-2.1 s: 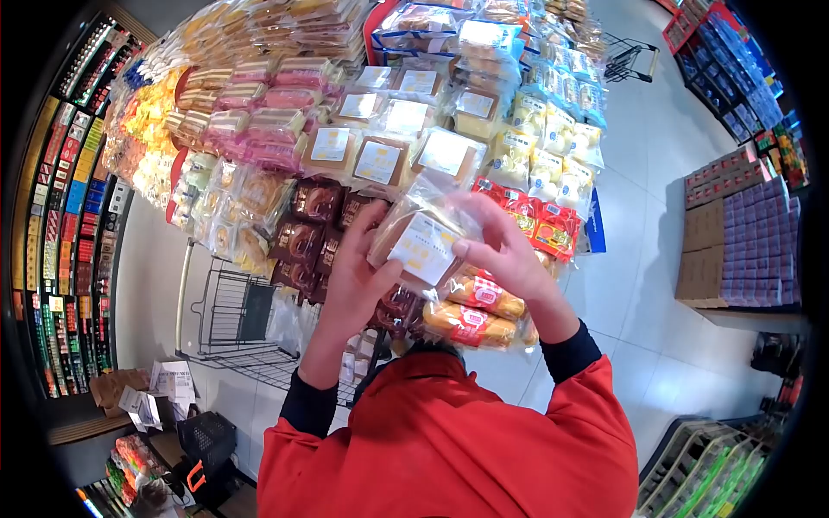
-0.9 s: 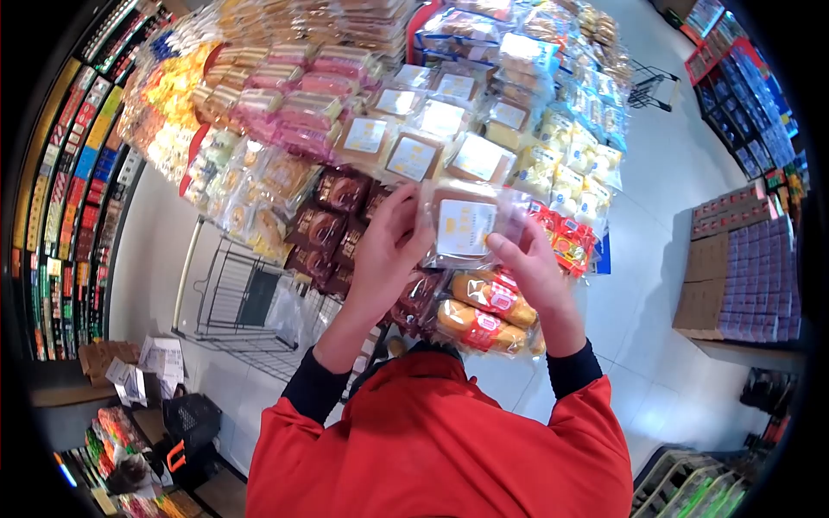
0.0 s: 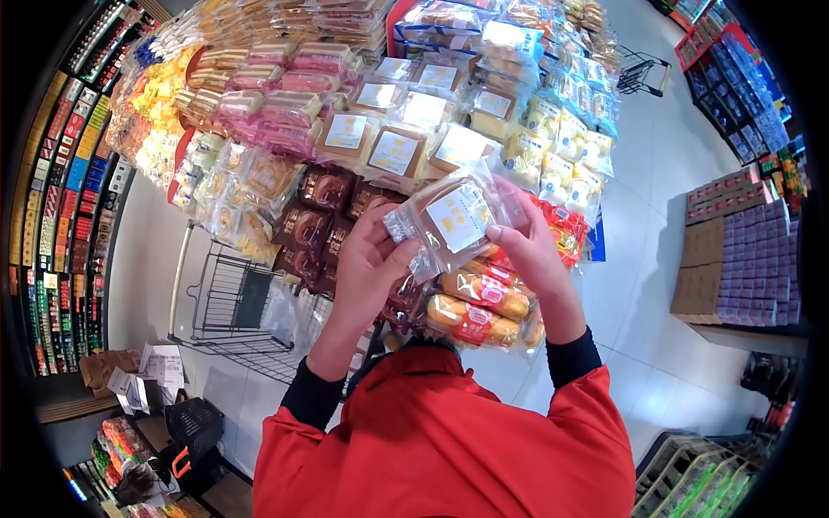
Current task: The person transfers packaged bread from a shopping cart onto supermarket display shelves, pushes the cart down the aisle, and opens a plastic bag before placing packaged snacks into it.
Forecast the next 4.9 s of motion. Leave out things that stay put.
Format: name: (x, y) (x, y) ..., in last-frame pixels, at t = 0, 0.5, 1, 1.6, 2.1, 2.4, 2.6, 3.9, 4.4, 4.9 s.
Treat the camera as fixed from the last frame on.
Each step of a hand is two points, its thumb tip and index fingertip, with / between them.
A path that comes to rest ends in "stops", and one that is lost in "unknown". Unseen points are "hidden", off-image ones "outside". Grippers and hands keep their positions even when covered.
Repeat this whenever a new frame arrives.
square bread in clear wrapper with white label: (456, 218) (459, 225) (536, 93) (526, 95) (494, 96) stops
square bread in clear wrapper with white label: hidden hidden hidden hidden hidden (332, 366) (332, 366) (300, 385) (290, 375) (382, 342)
left hand: (417, 244)/(399, 199) (413, 262)/(404, 214) (374, 329)/(373, 290) (375, 330)/(378, 299) (372, 339)/(376, 315) (342, 378)/(339, 375) (341, 386)/(340, 385) (301, 389)/(303, 387) (278, 391)/(275, 375) (337, 340)/(337, 323)
right hand: (491, 230)/(493, 180) (490, 250)/(489, 202) (550, 118)/(558, 107) (538, 120)/(567, 107) (508, 101)/(516, 110) (516, 160)/(522, 143) (360, 343)/(358, 347) (313, 375)/(314, 372) (298, 398)/(297, 360) (388, 376)/(397, 317)

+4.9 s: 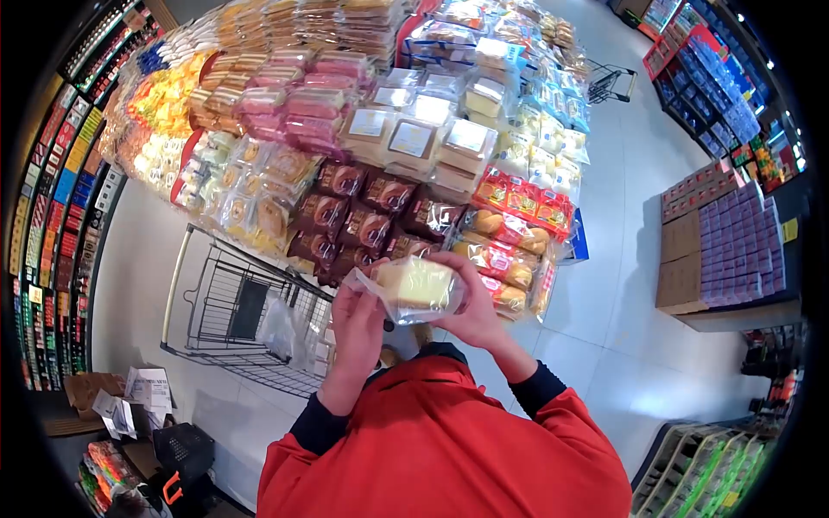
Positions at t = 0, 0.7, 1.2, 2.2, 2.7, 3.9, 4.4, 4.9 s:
square bread in clear wrapper with white label: (418, 285) (511, 118) (542, 117) (495, 133) (479, 122) hidden hidden hidden
square bread in clear wrapper with white label: (360, 349) (360, 349) (360, 349) (360, 349) (360, 349) (360, 349) (362, 348) (329, 343)
left hand: (374, 290)/(374, 273) (456, 194)/(450, 159) (474, 176)/(494, 117) (460, 174)/(487, 142) (461, 169)/(494, 124) (344, 387)/(345, 387) (367, 354)/(370, 359) (328, 354)/(332, 354)
right hand: (425, 320)/(431, 260) (527, 109)/(516, 125) (554, 121)/(543, 136) (504, 136)/(510, 143) (485, 129)/(493, 152) (349, 358)/(350, 359) (353, 340)/(358, 342) (332, 344)/(342, 341)

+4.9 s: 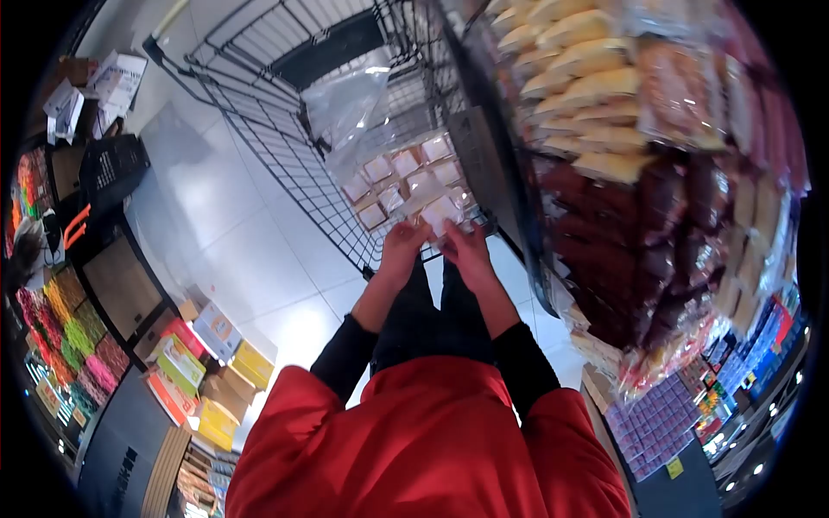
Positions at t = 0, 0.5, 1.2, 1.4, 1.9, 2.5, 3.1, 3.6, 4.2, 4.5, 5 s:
square bread in clear wrapper with white label: (438, 211) (622, 387) (731, 427) (744, 409) (772, 311) (766, 293) stops
left hand: (426, 226)/(423, 221) (583, 388)/(603, 342) (743, 416)/(741, 403) (754, 392)/(750, 384) (694, 368)/(704, 345) (654, 384)/(671, 358) (747, 330)/(761, 335) (742, 336)/(766, 342) (709, 402)/(734, 403) (457, 311)/(450, 305) (385, 323)/(374, 309)
right hand: (449, 225)/(452, 219) (597, 410)/(638, 361) (721, 436)/(745, 405) (736, 424)/(756, 392) (769, 328)/(761, 317) (767, 309)/(755, 300) (764, 344)/(772, 333) (765, 341)/(770, 331) (736, 418)/(745, 408) (525, 355)/(527, 339) (401, 202)/(404, 207)

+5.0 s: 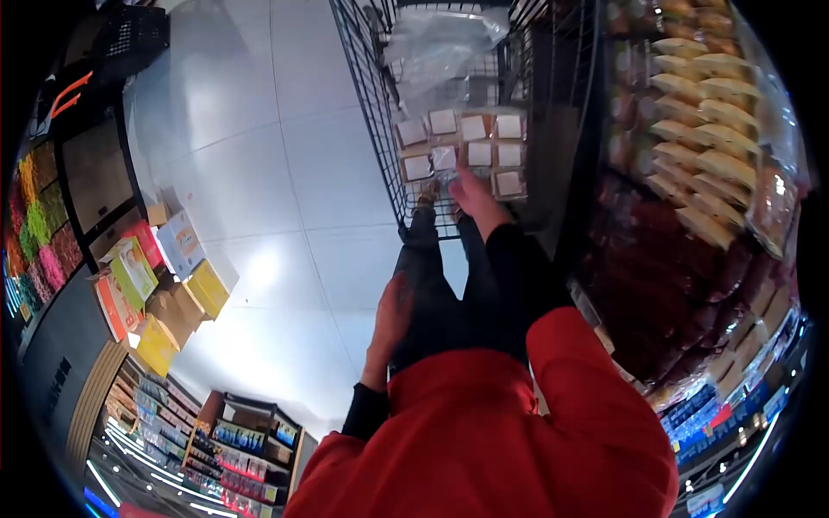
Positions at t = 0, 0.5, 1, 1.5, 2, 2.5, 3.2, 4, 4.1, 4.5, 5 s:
square bread in clear wrapper with white label: (444, 158) (450, 161) (524, 280) (584, 389) (636, 429) (696, 496) (724, 492) hidden hidden hidden hidden
left hand: (411, 292)/(402, 272) (403, 289)/(396, 271) (485, 316)/(493, 263) (574, 374)/(574, 322) (612, 447)/(632, 399) (672, 491)/(717, 464) (720, 473)/(744, 448) (689, 433)/(717, 407) (685, 428)/(713, 401) (672, 399)/(697, 360) (465, 249)/(467, 245)
right hand: (457, 165)/(457, 171) (463, 186)/(465, 187) (563, 271)/(550, 257) (623, 397)/(635, 345) (632, 425)/(639, 390) (667, 496)/(709, 466) (710, 484)/(735, 459) (795, 330)/(786, 331) (795, 329)/(787, 329) (787, 322)/(787, 331) (593, 289)/(585, 288)

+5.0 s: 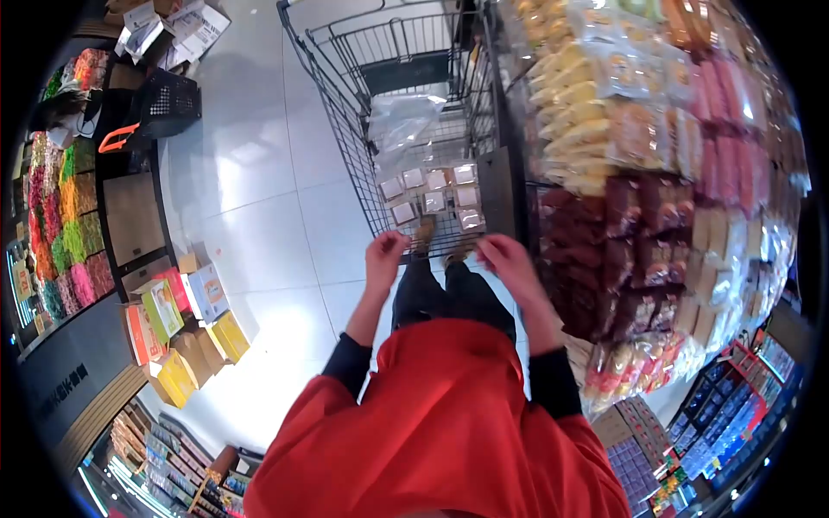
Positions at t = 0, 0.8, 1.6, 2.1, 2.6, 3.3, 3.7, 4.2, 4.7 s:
square bread in clear wrapper with white label: (434, 201) (431, 209) (479, 250) (605, 320) (651, 380) (762, 298) (762, 291) stops
left hand: (403, 238)/(406, 238) (384, 266)/(388, 264) (468, 262)/(464, 226) (590, 347)/(618, 303) (637, 386)/(675, 348) (564, 329)/(587, 298) (481, 279)/(481, 254) (404, 255)/(399, 252) (409, 296)/(408, 295)
right hand: (486, 245)/(483, 248) (427, 213)/(438, 218) (487, 278)/(513, 246) (632, 350)/(633, 333) (646, 415)/(687, 398) (762, 307)/(754, 307) (748, 284)/(750, 279) (518, 267)/(512, 261) (405, 219)/(414, 216)

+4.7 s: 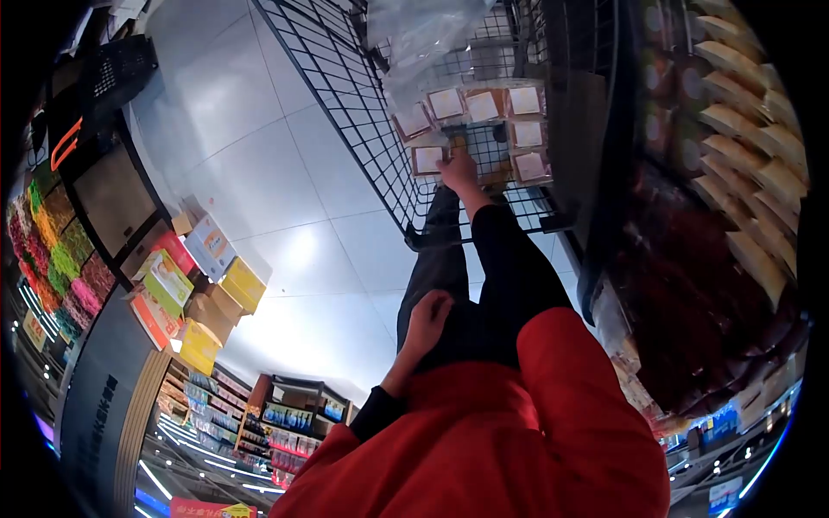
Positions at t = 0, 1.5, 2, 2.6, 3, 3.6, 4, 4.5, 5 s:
square bread in clear wrapper with white label: (429, 159) (672, 506) hidden hidden hidden hidden hidden hidden hidden
left hand: (449, 301)/(448, 298) (655, 505)/(689, 492) (665, 510)/(704, 501) (660, 474)/(684, 459) (625, 400)/(637, 372) (484, 292)/(483, 289) (454, 297)/(455, 288) (442, 291)/(443, 283) (446, 288)/(446, 280)
right hand: (436, 162)/(448, 156) (645, 517)/(693, 488) unknown

